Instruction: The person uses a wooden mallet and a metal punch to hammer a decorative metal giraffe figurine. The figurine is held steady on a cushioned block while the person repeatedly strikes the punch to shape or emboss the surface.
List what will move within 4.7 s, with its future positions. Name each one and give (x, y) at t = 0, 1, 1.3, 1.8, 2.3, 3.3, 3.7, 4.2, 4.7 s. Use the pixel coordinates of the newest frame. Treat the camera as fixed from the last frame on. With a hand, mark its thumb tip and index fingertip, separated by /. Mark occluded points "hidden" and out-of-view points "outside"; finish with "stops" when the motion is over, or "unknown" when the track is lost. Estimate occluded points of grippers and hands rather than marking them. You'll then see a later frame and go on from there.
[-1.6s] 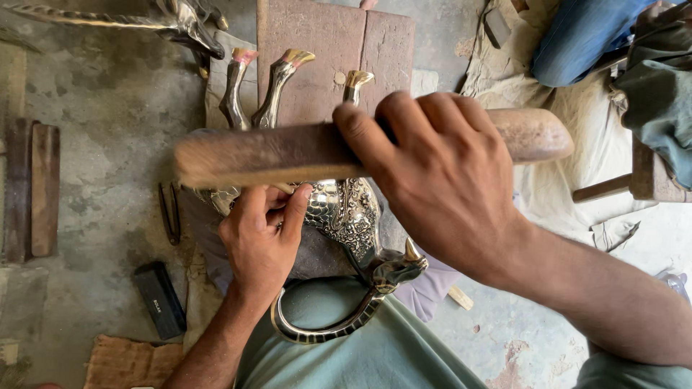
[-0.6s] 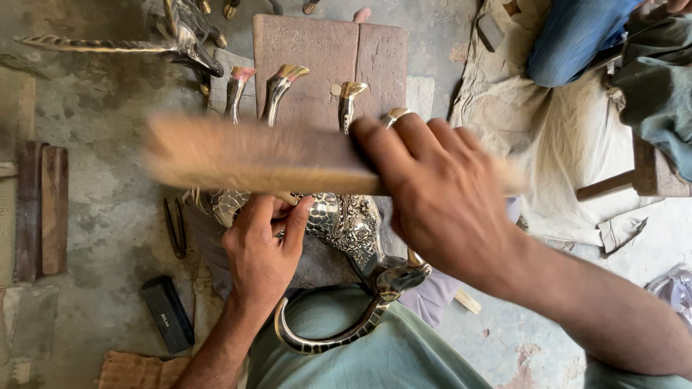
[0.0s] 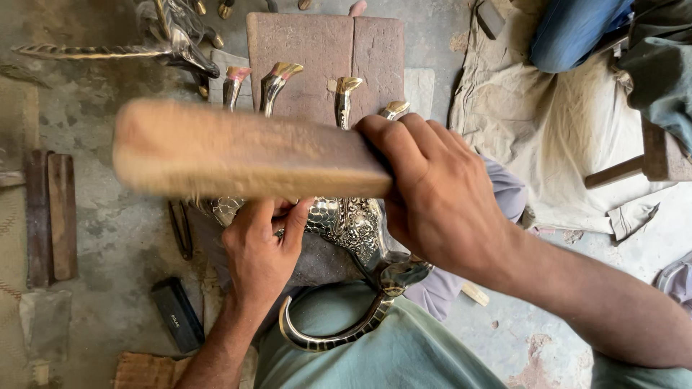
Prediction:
flat wooden mallet stick: (314, 160) (388, 161) (390, 161) (425, 167) (462, 195) (442, 166) (439, 174) (437, 173) (426, 186)
small metal punch: hidden (292, 195) (297, 190) (304, 182) (311, 173) (321, 190) (322, 193) (323, 191) (326, 188)
left hand: (308, 204)/(290, 208) (311, 201)/(293, 199) (311, 197)/(292, 196) (294, 190)/(274, 182) (320, 196)/(312, 162) (322, 209)/(320, 182) (322, 210)/(322, 182) stops
right hand: (395, 184)/(368, 122) (410, 158)/(400, 134) (418, 167)/(394, 127) (445, 164)/(439, 138) (432, 206)/(458, 199) (433, 188)/(440, 159) (429, 193)/(440, 165) (432, 204)/(436, 164) (429, 206)/(431, 169)

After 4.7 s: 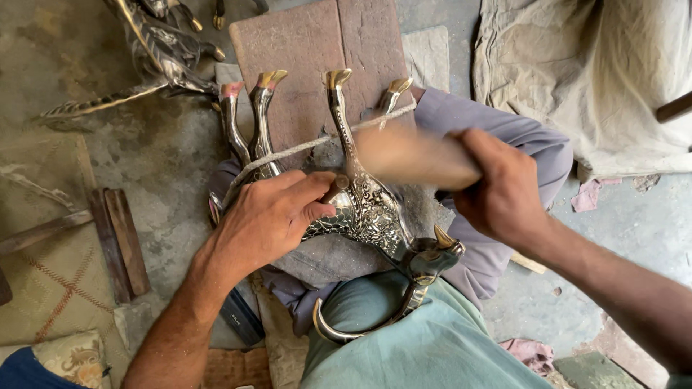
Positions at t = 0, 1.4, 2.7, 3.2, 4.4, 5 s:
flat wooden mallet stick: (446, 164) (450, 177) (448, 192) (461, 157) (447, 180) (475, 186)
small metal punch: (335, 188) (346, 193) (347, 193) (341, 168) (350, 182) (353, 187)
left hand: (333, 211)/(334, 183) (331, 213)/(346, 186) (337, 208)/(350, 185) (338, 196)/(336, 168) (339, 202)/(344, 180) (337, 204)/(346, 183)
right hand: (452, 185)/(447, 145) (442, 190)/(448, 161) (461, 202)/(469, 174) (471, 164)/(463, 136) (458, 189)/(462, 170) (458, 199)/(458, 177)

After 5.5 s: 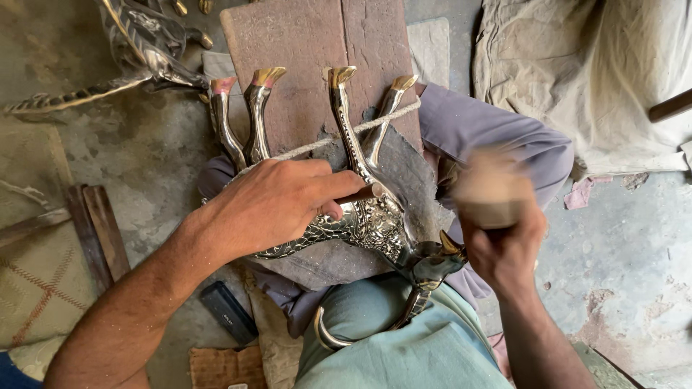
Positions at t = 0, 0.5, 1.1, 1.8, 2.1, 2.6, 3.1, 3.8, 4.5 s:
flat wooden mallet stick: (492, 200) (470, 199) (490, 170) (507, 162) (452, 183) (472, 182) (525, 178) (516, 170) (471, 175)
small metal punch: (361, 194) (365, 194) (359, 170) (366, 174) (359, 179) (362, 177) (367, 177) (376, 173) (378, 166)
left hand: (327, 201)/(354, 191) (339, 207)/(362, 187) (339, 187)/(363, 163) (350, 192)/(372, 168) (350, 197)/(357, 173) (349, 197)/(362, 169) (324, 184)/(361, 175) (330, 178)/(368, 169) (356, 180)/(374, 161)
right hand: (466, 207)/(473, 191) (470, 209)/(484, 186) (465, 188)/(469, 172) (466, 197)/(468, 180) (471, 199)/(472, 177) (463, 197)/(478, 178) (475, 199)/(482, 181) (464, 197)/(480, 181) (471, 191)/(485, 173)

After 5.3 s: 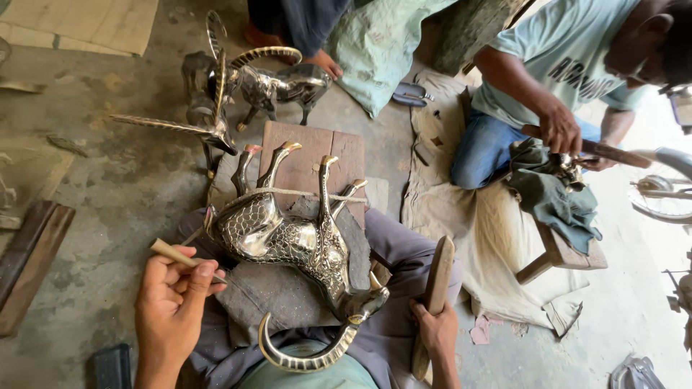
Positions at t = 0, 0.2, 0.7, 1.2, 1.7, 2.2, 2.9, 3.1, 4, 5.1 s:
flat wooden mallet stick: (434, 303) (434, 309) (433, 314) (426, 302) (366, 172) (329, 153) (356, 184) (371, 186) (333, 182) (347, 187)
small metal punch: (186, 260) (203, 274) (208, 286) (267, 216) (300, 198) (298, 202) (305, 206) (307, 201) hidden hidden
left hand: (206, 267)/(193, 252) (223, 285)/(208, 267) (233, 290)/(209, 272) (290, 220)/(270, 211) (316, 208)/(303, 194) (312, 208)/(299, 199) (317, 208)/(304, 206) (318, 207)/(304, 209) (302, 237)/(296, 247) (308, 222)/(297, 222)
right hand: (414, 300)/(422, 302) (416, 306)/(429, 301) (415, 316)/(428, 308) (408, 305)/(423, 297) (382, 211)/(384, 160) (370, 178)/(354, 133) (380, 185)/(367, 167) (397, 190)/(381, 172) (373, 192)/(364, 159) (381, 187)/(368, 166)

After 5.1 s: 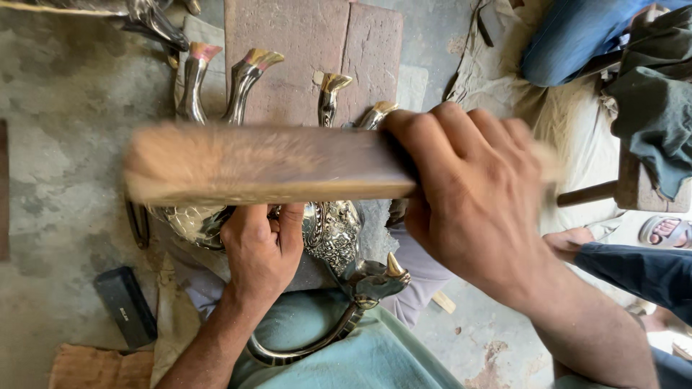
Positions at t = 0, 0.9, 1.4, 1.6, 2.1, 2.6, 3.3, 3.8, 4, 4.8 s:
flat wooden mallet stick: (362, 164) (420, 185) (378, 135) (370, 129) (412, 124) (405, 119) (384, 138) (405, 180) (419, 184) (477, 164)
small metal punch: hidden hidden (298, 191) (297, 189) (299, 187) (298, 186) (300, 190) (316, 194) (322, 196) (317, 204)
left hand: (301, 193)/(285, 187) (307, 199)/(293, 192) (320, 203)/(303, 188) (318, 200)/(299, 189) (315, 200)/(300, 181) (316, 198)/(303, 177) (318, 203)/(304, 187) (325, 211)/(308, 199) (331, 213)/(321, 186) (327, 221)/(320, 192)
right hand: (425, 166)/(405, 129) (454, 190)/(448, 148) (382, 191)/(415, 156) (404, 174)/(421, 130) (392, 169)/(408, 128) (384, 178)/(393, 130) (399, 184)/(413, 145) (445, 175)/(436, 156) (456, 189)/(446, 172) (451, 200)/(468, 162)

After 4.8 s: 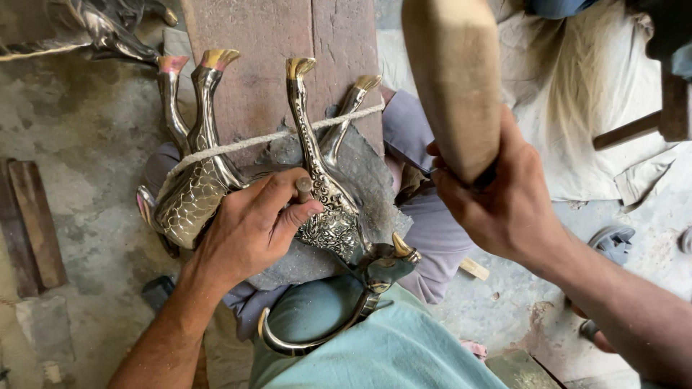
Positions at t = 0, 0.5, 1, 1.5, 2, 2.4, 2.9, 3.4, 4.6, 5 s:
flat wooden mallet stick: (465, 119) (431, 155) (433, 152) (424, 158) (490, 165) (460, 211) (459, 215) (456, 224) (429, 151) (434, 149)
small metal punch: (305, 191) (303, 194) (306, 191) (308, 192) (336, 193) (308, 191) (172, 289) (199, 289) (266, 203) hidden
left hand: (318, 207)/(306, 178) (318, 205)/(308, 174) (318, 207)/(310, 177) (316, 210)/(312, 179) (320, 212)/(332, 185) (307, 210)/(308, 186) (197, 289)/(178, 278) (219, 293)/(200, 276) (289, 201)/(276, 198) (290, 204)/(274, 201)
right hand: (443, 164)/(455, 118) (461, 158)/(436, 125) (460, 160)/(438, 122) (446, 173)/(440, 138) (442, 195)/(459, 165) (455, 232)/(470, 204) (436, 219)/(460, 205) (432, 225)/(459, 212) (418, 158)/(349, 117) (396, 156)/(325, 124)

